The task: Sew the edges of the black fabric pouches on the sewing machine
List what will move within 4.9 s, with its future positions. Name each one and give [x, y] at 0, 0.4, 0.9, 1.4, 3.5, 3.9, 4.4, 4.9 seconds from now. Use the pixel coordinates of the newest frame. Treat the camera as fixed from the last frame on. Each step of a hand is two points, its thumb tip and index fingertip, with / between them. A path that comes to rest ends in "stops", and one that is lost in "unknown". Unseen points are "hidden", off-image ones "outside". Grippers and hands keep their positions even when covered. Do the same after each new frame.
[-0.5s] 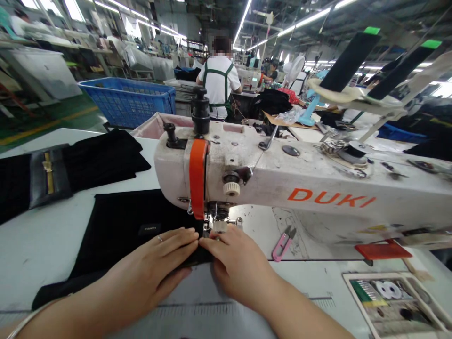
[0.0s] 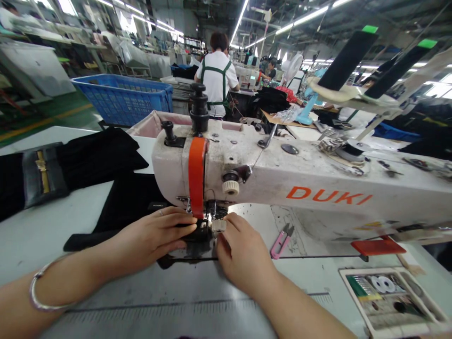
black fabric zipper pouch: [138, 212] [141, 203] [131, 219] [133, 204] hidden hidden hidden hidden
black fabric zipper pouch: [44, 173] [44, 173] [44, 173] [44, 173] [44, 173] [45, 175] [147, 266] [143, 261]
left hand: [185, 241]/[199, 229] [180, 237]/[190, 236] [197, 240]/[199, 237] [197, 220]/[199, 224] outside outside [133, 282]/[146, 245] [139, 299]/[145, 293]
right hand: [220, 237]/[210, 234] [216, 229]/[223, 240] [207, 242]/[201, 246] [216, 237]/[205, 237] [206, 263]/[194, 261] [202, 281]/[183, 277] [189, 289]/[183, 288] [193, 296]/[188, 298]

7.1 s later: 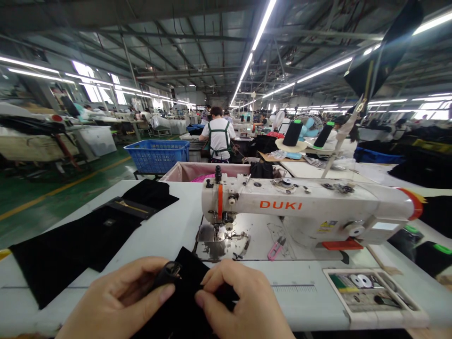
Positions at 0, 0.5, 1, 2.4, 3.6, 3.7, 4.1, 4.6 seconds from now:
black fabric zipper pouch: [184, 299] [149, 306] [172, 264] [168, 265] [171, 255] [170, 256] [172, 256] [176, 241]
left hand: [169, 287]/[167, 268] [182, 266]/[191, 249] unknown
right hand: [201, 297]/[202, 300] [176, 324]/[170, 310] [215, 260]/[214, 264] [216, 265]/[210, 268] [211, 304]/[212, 310] [212, 306]/[210, 311] [212, 294]/[215, 305] [218, 275]/[213, 283]

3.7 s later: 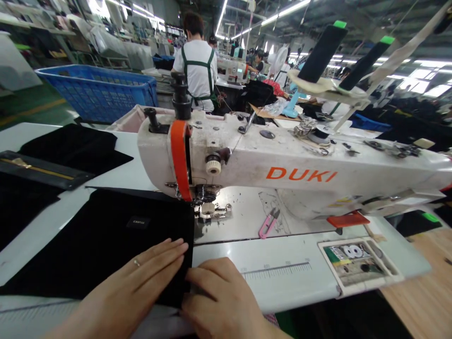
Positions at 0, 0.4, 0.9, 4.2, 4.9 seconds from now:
black fabric zipper pouch: [117, 243] [118, 242] [122, 221] [146, 275] [142, 274]
left hand: [146, 286]/[184, 262] [159, 288]/[197, 266] [159, 268]/[190, 262] [174, 228]/[191, 219] unknown
right hand: [182, 301]/[180, 308] [180, 295]/[187, 303] [187, 278]/[182, 281] [199, 243]/[188, 242] [195, 252]/[194, 253]

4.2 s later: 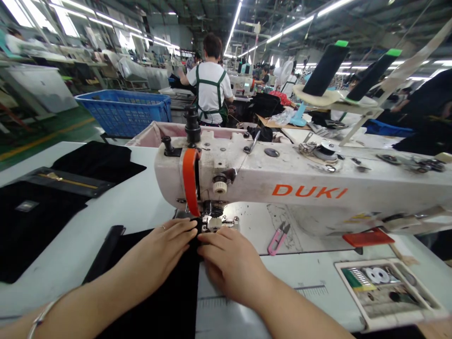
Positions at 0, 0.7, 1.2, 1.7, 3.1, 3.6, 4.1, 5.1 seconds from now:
black fabric zipper pouch: [155, 287] [152, 286] [132, 311] [131, 308] [132, 297] [142, 265] [151, 235] [157, 192]
right hand: [207, 256]/[196, 254] [203, 266]/[202, 266] outside/[167, 318] outside outside unknown

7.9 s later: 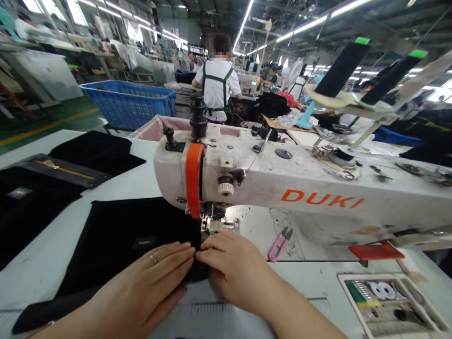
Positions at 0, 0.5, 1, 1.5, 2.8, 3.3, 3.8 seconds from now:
black fabric zipper pouch: [124, 250] [136, 214] [139, 206] [136, 210] [195, 237] [65, 319] hidden
left hand: [181, 284]/[198, 261] [188, 245]/[199, 230] [187, 239]/[194, 238] [195, 230]/[199, 233] unknown
right hand: [211, 264]/[196, 266] [212, 251]/[197, 235] [209, 236]/[216, 244] [207, 238]/[200, 241] [205, 236]/[203, 232] [219, 234]/[206, 233] [205, 260]/[199, 258]

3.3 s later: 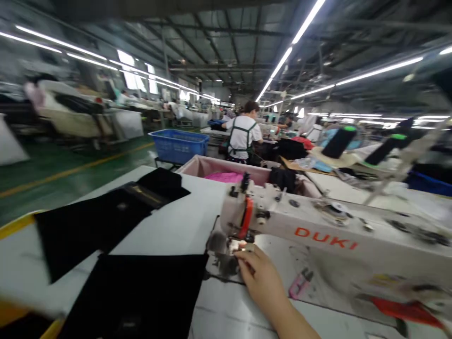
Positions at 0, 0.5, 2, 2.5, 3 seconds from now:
black fabric zipper pouch: [136, 303] outside hidden hidden hidden
black fabric zipper pouch: [120, 209] [120, 209] [172, 293] [158, 319] [169, 317]
right hand: [244, 261]/[233, 258] [231, 284]/[225, 281] [219, 308]/[214, 291] [224, 325]/[223, 283] outside

